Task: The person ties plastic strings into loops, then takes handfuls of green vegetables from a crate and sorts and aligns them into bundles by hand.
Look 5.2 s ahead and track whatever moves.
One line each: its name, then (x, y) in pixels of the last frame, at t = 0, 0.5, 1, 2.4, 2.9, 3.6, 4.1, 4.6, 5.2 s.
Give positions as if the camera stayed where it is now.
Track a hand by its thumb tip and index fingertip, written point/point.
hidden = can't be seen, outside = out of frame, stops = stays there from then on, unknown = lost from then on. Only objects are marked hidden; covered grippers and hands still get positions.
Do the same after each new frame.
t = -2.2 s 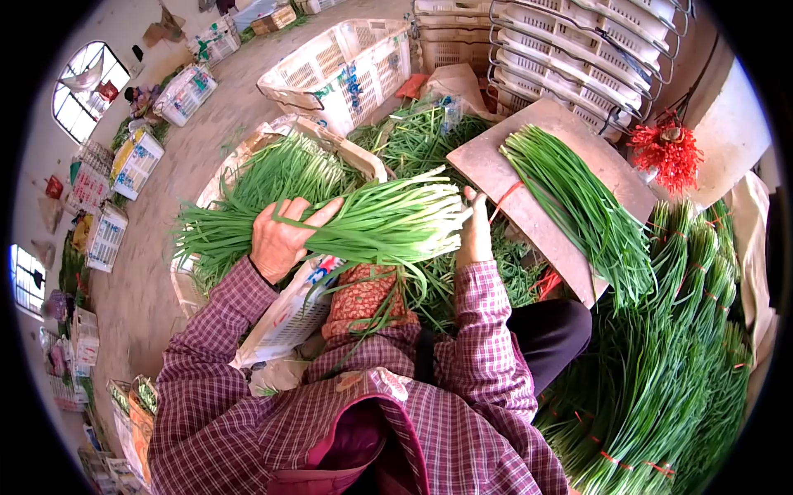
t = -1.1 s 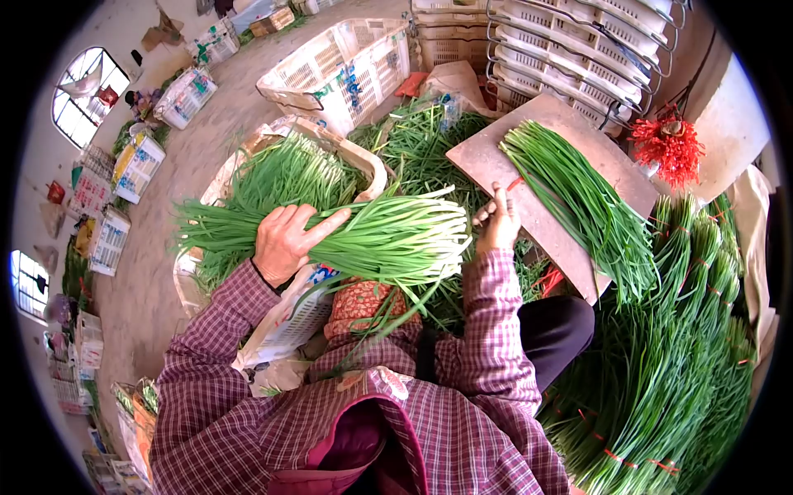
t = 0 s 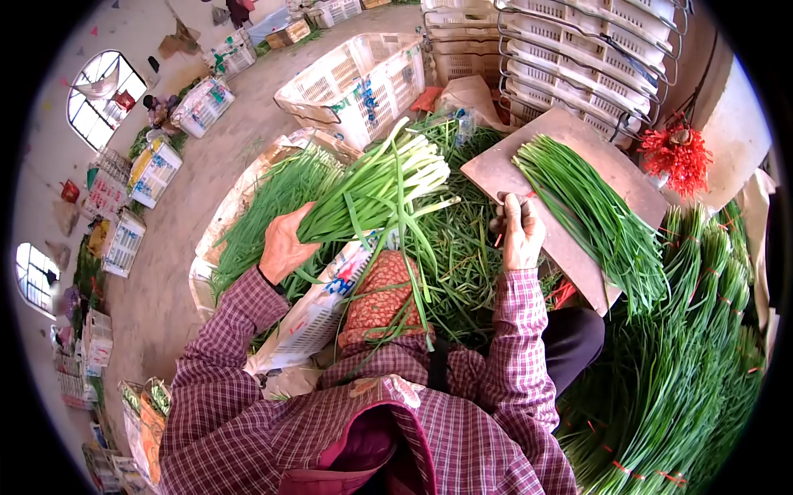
handful of green garlic chives: (349, 203) (390, 220) (468, 246) (394, 273) (398, 274) (280, 240) (352, 285) (363, 288) (257, 223)
left hand: (318, 244)/(312, 202) (374, 240)/(370, 198) (356, 244)/(371, 203) (371, 205)/(378, 182) (376, 198)/(381, 183) (231, 156)/(244, 139) (330, 215)/(349, 177) (344, 210)/(343, 184) (194, 146)/(208, 139)
right hand: (505, 197)/(496, 197) (430, 199)/(429, 191) (495, 204)/(452, 198) (387, 175)/(385, 169) (384, 180)/(392, 178) (560, 129)/(566, 119) (331, 188)/(339, 183) (350, 192)/(359, 184) (549, 136)/(552, 128)

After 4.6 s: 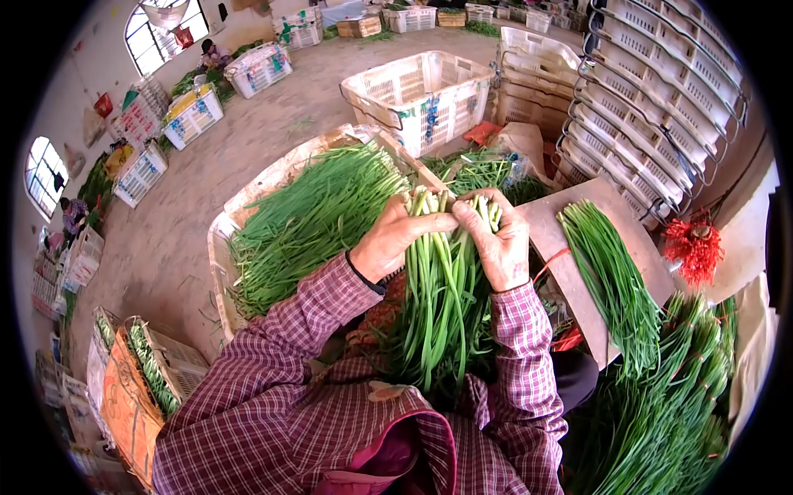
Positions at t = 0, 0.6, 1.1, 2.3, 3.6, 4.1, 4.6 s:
handful of green garlic chives: (444, 295) (361, 204) (426, 264) (407, 264) (407, 187) (416, 213) (396, 212)
left hand: (449, 220)/(452, 197) (314, 103)/(329, 103) (412, 151)/(424, 150) (437, 194)/(444, 186) (394, 59)/(405, 64) (452, 107)/(462, 112) (413, 95)/(416, 95)
right hand: (460, 207)/(465, 202) (618, 213)/(620, 207) (434, 216)/(442, 199) (471, 242)/(463, 235) (483, 211)/(489, 198) (478, 195)/(475, 192) (553, 214)/(558, 194)

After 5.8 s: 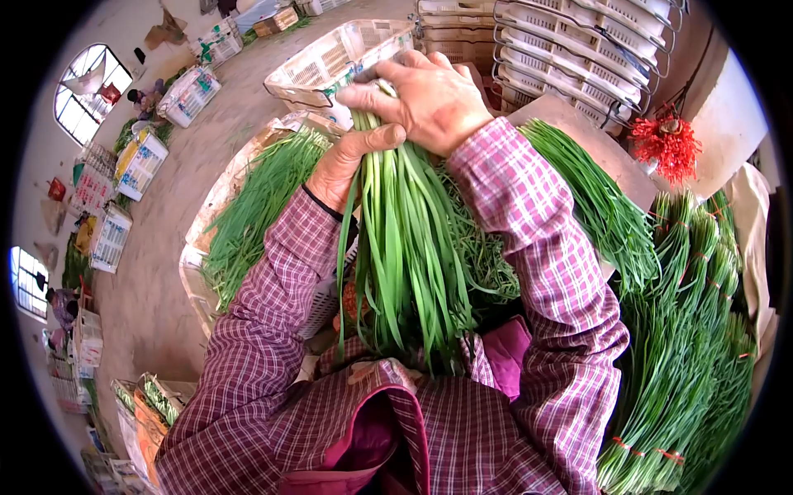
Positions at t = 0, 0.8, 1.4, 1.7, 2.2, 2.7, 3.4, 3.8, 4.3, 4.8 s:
handful of green garlic chives: (406, 235) (302, 116) (261, 154) (337, 241) (345, 258) (343, 258) (351, 259) (339, 260) (348, 264) (352, 262)
left hand: (398, 128)/(417, 123) (197, 26)/(206, 22) (387, 201)/(384, 197) (422, 309)/(420, 305) (420, 326)/(417, 321) (422, 329)/(418, 323) (422, 335)/(415, 330) (425, 335)/(424, 331) (427, 334)/(427, 328) (421, 339)/(416, 336)
right hand: (346, 101)/(378, 66) (494, 229)/(491, 220) (476, 238)/(475, 227) (472, 249)/(471, 239) (382, 229)/(382, 229) (362, 249)/(360, 237) (396, 194)/(401, 193) (348, 249)/(354, 244) (361, 246)/(364, 244) (429, 174)/(418, 177)

